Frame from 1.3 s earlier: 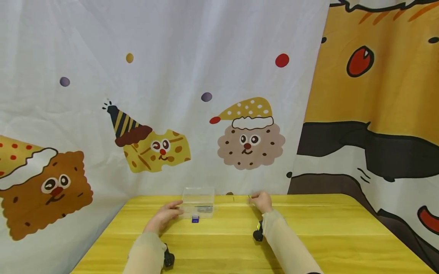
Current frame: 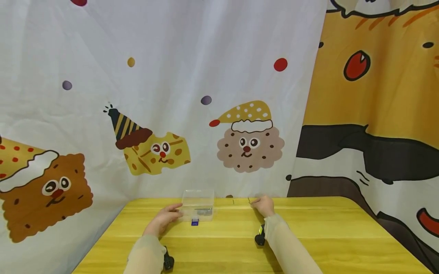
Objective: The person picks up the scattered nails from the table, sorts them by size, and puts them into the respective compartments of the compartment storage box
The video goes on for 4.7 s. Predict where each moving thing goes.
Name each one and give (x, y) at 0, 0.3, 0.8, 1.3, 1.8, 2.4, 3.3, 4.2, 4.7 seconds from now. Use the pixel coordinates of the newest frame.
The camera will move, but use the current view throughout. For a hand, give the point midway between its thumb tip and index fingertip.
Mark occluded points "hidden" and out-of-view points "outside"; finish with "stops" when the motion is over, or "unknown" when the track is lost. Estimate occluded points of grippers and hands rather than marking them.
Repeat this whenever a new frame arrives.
thin metal nail: (253, 202) (253, 202) (252, 202) (251, 199) (246, 194) (239, 192) (219, 199) (208, 209) (206, 211)
right hand: (253, 206) (253, 206) (253, 206) (252, 202) (249, 197) (241, 194) (222, 201) (211, 211) (209, 213)

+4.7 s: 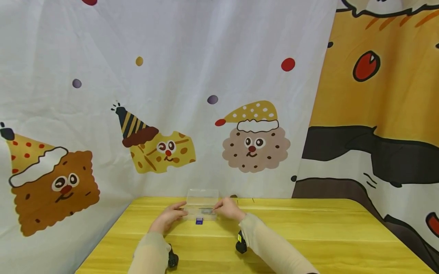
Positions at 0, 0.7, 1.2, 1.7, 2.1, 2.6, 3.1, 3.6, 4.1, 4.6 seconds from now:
thin metal nail: (254, 200) (254, 200) (254, 200) (254, 200) (254, 200) (255, 202) (254, 205) (254, 199) (246, 197) (237, 196)
right hand: (214, 213) (241, 194) (253, 192) (256, 199) (257, 201) (257, 204) (257, 206) (257, 203) (248, 199) (238, 200)

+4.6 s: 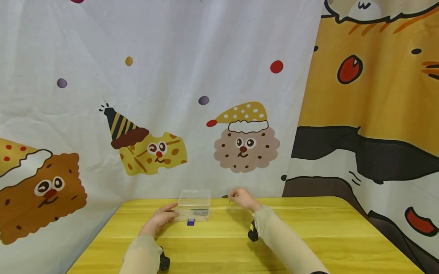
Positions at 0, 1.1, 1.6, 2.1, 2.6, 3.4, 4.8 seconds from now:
thin metal nail: (228, 196) (214, 200) (206, 207) (202, 210) (201, 210) hidden hidden
right hand: (230, 200) (215, 204) (208, 210) (205, 213) (205, 214) (230, 196) (233, 205)

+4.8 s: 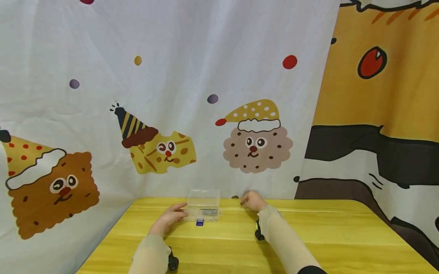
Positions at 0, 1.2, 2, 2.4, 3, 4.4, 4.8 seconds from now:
thin metal nail: (241, 205) (244, 203) (242, 195) (236, 197) (225, 201) (210, 209) (208, 210)
right hand: (243, 207) (246, 208) (244, 197) (238, 200) (228, 205) (213, 211) (211, 214)

